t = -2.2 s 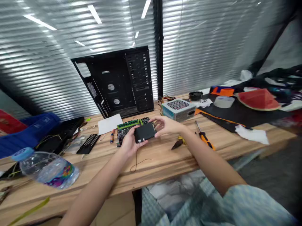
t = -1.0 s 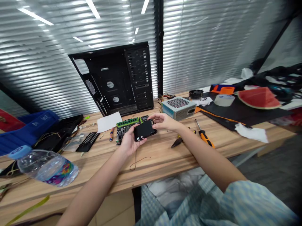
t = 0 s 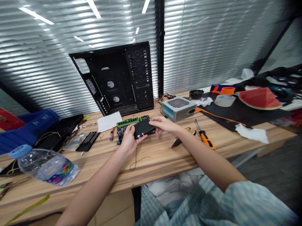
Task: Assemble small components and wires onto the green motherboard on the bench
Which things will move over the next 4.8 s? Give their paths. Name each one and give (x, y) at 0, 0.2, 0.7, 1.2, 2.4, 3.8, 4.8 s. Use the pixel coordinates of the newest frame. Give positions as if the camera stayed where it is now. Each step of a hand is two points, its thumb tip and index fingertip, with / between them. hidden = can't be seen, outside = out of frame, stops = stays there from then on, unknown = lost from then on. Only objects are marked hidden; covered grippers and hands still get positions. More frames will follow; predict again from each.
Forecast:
black solid-state drive: (144, 128) (145, 129) (149, 125) (142, 121) (143, 130) (141, 126) (141, 123)
left hand: (135, 127)/(136, 124) (135, 126)/(136, 124) (146, 130)/(144, 129) (141, 127)/(137, 127) (141, 126)/(139, 123) (139, 126)/(138, 123) (140, 125)/(134, 121)
right hand: (147, 123)/(149, 124) (148, 124)/(152, 124) (151, 116)/(154, 116) (143, 130)/(148, 130) (146, 125)/(148, 126) (148, 123)/(149, 122) (144, 129)/(145, 124)

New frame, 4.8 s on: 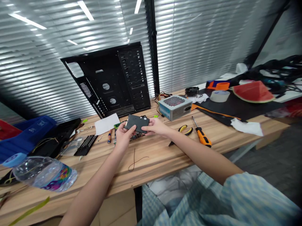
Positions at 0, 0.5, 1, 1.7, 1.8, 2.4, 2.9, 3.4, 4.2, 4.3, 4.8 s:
black solid-state drive: (137, 124) (137, 126) (132, 128) (135, 129) (135, 129) (135, 128) (132, 132) (134, 133) (138, 127) (138, 128) (139, 131)
left hand: (137, 126)/(130, 123) (136, 126)/(130, 124) (133, 122)/(135, 123) (139, 132)/(140, 126) (139, 132)/(139, 127) (125, 121)/(134, 122) (120, 122)/(129, 128) (123, 123)/(124, 127) (134, 128)/(132, 128) (137, 130)/(136, 125) (141, 135)/(141, 123)
right hand: (141, 130)/(142, 125) (139, 129)/(142, 123) (136, 131)/(140, 134) (136, 143)/(139, 136) (136, 143)/(138, 135) (142, 125)/(134, 133) (136, 128)/(137, 134) (137, 138)/(138, 137) (142, 128)/(144, 123) (143, 127)/(144, 122) (145, 128)/(147, 123)

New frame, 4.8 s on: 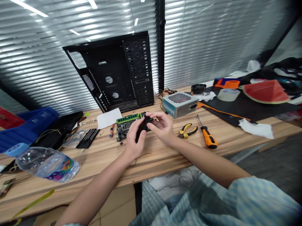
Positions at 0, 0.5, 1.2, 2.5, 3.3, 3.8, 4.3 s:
black solid-state drive: (143, 127) (146, 130) (150, 135) (147, 132) (147, 133) (150, 133) (146, 134)
thin metal screwdriver bit: (164, 120) (164, 120) (164, 120) (159, 130) (156, 130) (159, 131) (171, 120)
left hand: (145, 131)/(146, 119) (153, 136)/(146, 119) (155, 137)/(151, 127) (152, 134)/(148, 125) (152, 135)/(147, 126) (154, 135)/(150, 126) (145, 126)/(144, 122)
right hand: (149, 124)/(151, 119) (148, 127)/(147, 123) (184, 123)/(178, 123) (164, 132)/(164, 133) (160, 133)/(161, 135) (164, 133)/(164, 134) (175, 122)/(173, 122)

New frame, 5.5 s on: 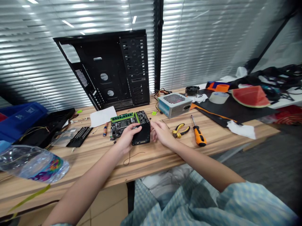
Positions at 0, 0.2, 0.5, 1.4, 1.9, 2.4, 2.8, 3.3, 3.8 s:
black solid-state drive: (142, 134) (140, 133) (143, 128) (146, 130) (147, 133) (146, 133) (98, 125) (78, 164) (84, 156)
left hand: (143, 127)/(141, 124) (142, 127)/(140, 125) (138, 122)/(142, 130) (146, 133)/(144, 122) (150, 134)/(149, 129) (148, 133)/(147, 129) (103, 125)/(101, 119) (93, 145)/(94, 145) (107, 149)/(105, 148)
right hand: (151, 123)/(150, 128) (151, 134)/(147, 127) (149, 130)/(147, 126) (150, 136)/(150, 120) (154, 129)/(152, 125) (154, 132)/(153, 124) (167, 149)/(163, 143) (165, 152)/(160, 148) (164, 152)/(161, 150)

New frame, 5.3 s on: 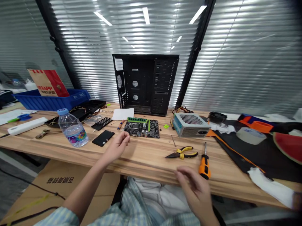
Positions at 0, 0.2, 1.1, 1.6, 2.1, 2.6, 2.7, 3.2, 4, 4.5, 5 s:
thin black wire tie: (128, 142) (148, 133) (149, 127) (151, 128) (149, 129) (147, 128) (148, 128) (149, 126) stops
left hand: (130, 137)/(130, 140) (147, 124)/(145, 129) (147, 120)/(147, 123) (151, 124)/(150, 127) (148, 122)/(147, 125) (147, 122)/(146, 124) (147, 122)/(146, 124) (148, 122)/(148, 124) (152, 125)/(151, 129) stops
right hand: (179, 174)/(177, 170) (153, 141)/(151, 138) (151, 128)/(149, 127) (154, 124)/(155, 124) (151, 128)/(151, 127) (151, 131)/(147, 131) (151, 131)/(148, 130) (152, 126)/(153, 126) stops

